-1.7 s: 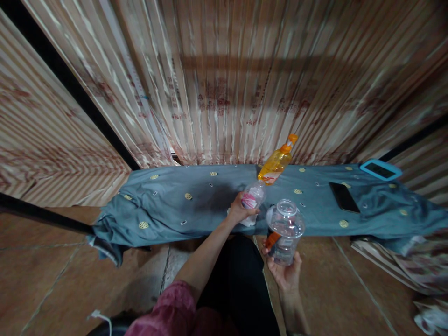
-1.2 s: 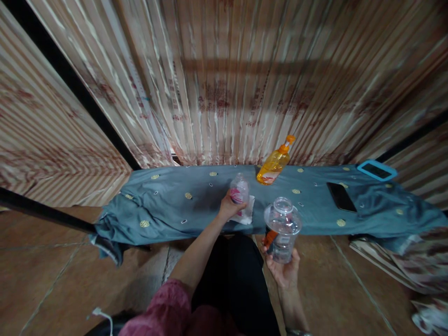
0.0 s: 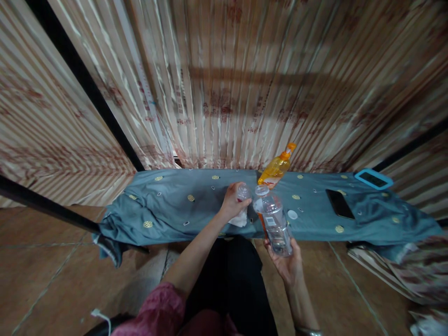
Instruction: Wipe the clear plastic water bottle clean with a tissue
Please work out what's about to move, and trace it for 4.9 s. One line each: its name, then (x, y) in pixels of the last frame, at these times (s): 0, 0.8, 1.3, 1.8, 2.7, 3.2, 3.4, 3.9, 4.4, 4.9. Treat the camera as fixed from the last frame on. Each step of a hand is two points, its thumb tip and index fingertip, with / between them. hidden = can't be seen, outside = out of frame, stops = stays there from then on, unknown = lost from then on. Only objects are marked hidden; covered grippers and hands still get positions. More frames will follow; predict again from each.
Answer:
large clear bottle with silver and orange label: (274, 222) (278, 224) (283, 229) (287, 233) (289, 234) (290, 234) stops
right hand: (287, 236)/(276, 231) (298, 237)/(291, 231) (304, 252)/(296, 237) (311, 262)/(302, 245) (309, 264)/(308, 243) (310, 269)/(312, 244) (307, 268)/(311, 246) (307, 266)/(317, 244) stops

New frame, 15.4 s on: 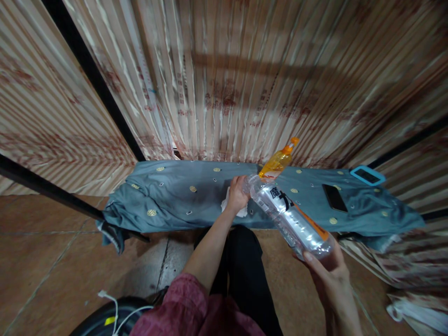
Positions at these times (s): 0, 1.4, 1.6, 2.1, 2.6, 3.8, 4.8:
right hand: (302, 247)/(315, 227) (297, 252)/(311, 233) (295, 252)/(311, 233) (293, 252)/(309, 229) stops

